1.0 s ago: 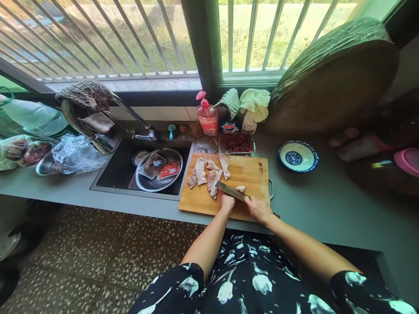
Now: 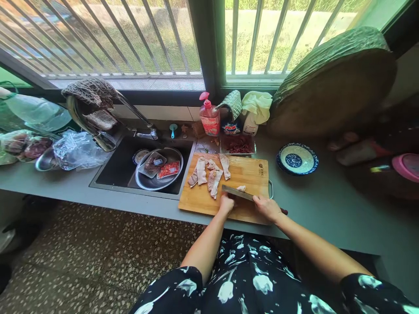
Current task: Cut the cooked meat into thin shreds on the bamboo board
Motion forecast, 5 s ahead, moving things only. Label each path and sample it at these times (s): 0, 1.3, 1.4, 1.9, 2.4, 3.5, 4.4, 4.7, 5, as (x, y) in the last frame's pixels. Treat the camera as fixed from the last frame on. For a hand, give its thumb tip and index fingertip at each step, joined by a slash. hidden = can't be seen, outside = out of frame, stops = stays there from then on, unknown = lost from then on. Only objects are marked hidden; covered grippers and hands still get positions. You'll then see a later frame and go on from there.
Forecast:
cleaver with dark wooden handle: (239, 194) (241, 187) (241, 187) (243, 188) (235, 189) (237, 191) (248, 192) (240, 191) (237, 191)

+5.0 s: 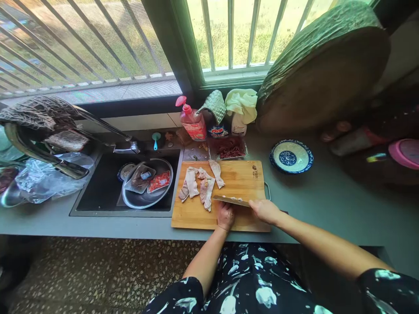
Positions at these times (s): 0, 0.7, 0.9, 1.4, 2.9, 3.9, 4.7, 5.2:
cleaver with dark wooden handle: (232, 201) (239, 202) (230, 200) (246, 198) (249, 198) (235, 200) (233, 196) (236, 200)
pale piece of cooked meat: (229, 205) (230, 206) (232, 204) (238, 201) (233, 199) hidden hidden hidden
left hand: (233, 209)/(237, 207) (232, 209)/(237, 207) (232, 209)/(237, 206) (237, 209)/(240, 203) (236, 202)/(233, 199) (237, 204)/(236, 201) (236, 204)/(237, 204) (233, 204)/(236, 201)
right hand: (254, 208)/(252, 208) (261, 209)/(257, 209) (254, 208)/(251, 208) (262, 208)/(262, 207) (259, 217)/(259, 217) (251, 214)/(250, 214) (251, 214)/(248, 213) (255, 216)/(252, 216)

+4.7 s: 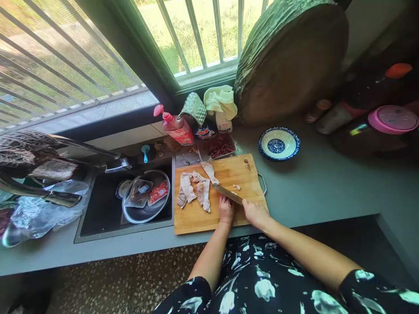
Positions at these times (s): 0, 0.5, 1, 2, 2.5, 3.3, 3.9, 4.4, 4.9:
cleaver with dark wooden handle: (228, 194) (232, 197) (241, 199) (237, 200) (241, 201) (248, 193) (252, 192) (248, 193) (248, 194)
pale piece of cooked meat: hidden hidden (234, 198) (228, 201) (229, 201) (233, 201) (210, 193) (205, 188) (205, 188)
pinkish-brown piece of cooked meat: (200, 192) (200, 192) (200, 192) (200, 192) (200, 192) (200, 192) (200, 192) (199, 189) (232, 195)
left hand: (233, 200)/(234, 200) (231, 201)/(233, 197) (234, 198)/(235, 197) (233, 200)/(233, 199) (233, 201)/(233, 199) (231, 202)/(228, 195) (212, 196)/(213, 194) (200, 189)/(200, 187) (233, 198)/(231, 194)
right hand: (248, 207)/(245, 207) (252, 209)/(249, 209) (258, 210)/(256, 210) (261, 213)/(256, 212) (261, 212)/(257, 211) (261, 208)/(259, 206) (264, 210)/(265, 212) (261, 211)/(260, 210) (260, 212)/(259, 210)

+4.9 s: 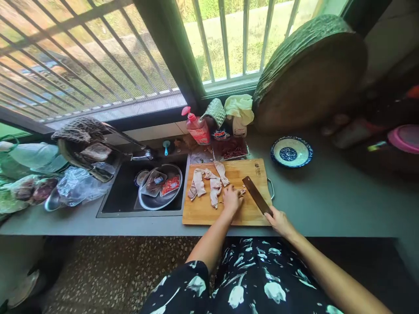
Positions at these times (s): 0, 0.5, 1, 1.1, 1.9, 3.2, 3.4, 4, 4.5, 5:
cleaver with dark wooden handle: (256, 194) (250, 197) (240, 193) (239, 193) (250, 175) stops
pinkish-brown piece of cooked meat: (240, 194) (245, 205) (250, 208) (250, 208) (237, 200) (240, 206) (241, 209) (211, 213) (138, 206) (137, 207)
left hand: (241, 197)/(240, 193) (244, 196)/(240, 194) (245, 197)/(245, 195) (245, 197)/(245, 194) (236, 195)/(235, 193) (239, 201)/(240, 200) (239, 202)/(239, 201) (210, 207)/(212, 204) (144, 202)/(151, 202) (143, 198)/(150, 200)
right hand: (267, 213)/(265, 212) (261, 214)/(261, 214) (257, 209)/(257, 209) (257, 208)/(256, 208) (252, 189)/(253, 186) (241, 199)/(240, 200) (241, 200)/(240, 201) (214, 205)/(215, 206) (151, 200)/(153, 204) (152, 202)/(152, 203)

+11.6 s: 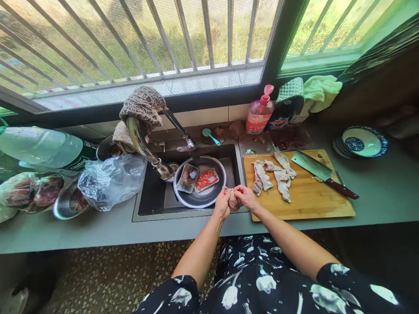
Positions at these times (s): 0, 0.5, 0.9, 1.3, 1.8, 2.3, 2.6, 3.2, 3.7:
left hand: (233, 190)/(231, 193) (235, 192)/(233, 194) (231, 190)/(232, 192) (232, 190)/(233, 193) (234, 192)/(234, 194) (229, 190)/(231, 193) (229, 189)/(229, 192) (228, 188)/(226, 190) (223, 188)/(223, 191)
right hand: (236, 192)/(234, 192) (238, 194)/(237, 194) (237, 188)/(235, 190) (235, 195)/(233, 196) (235, 193)/(234, 195) (230, 195)/(231, 195) (232, 193)/(232, 195) (232, 193)/(231, 196) (228, 190)/(229, 194)

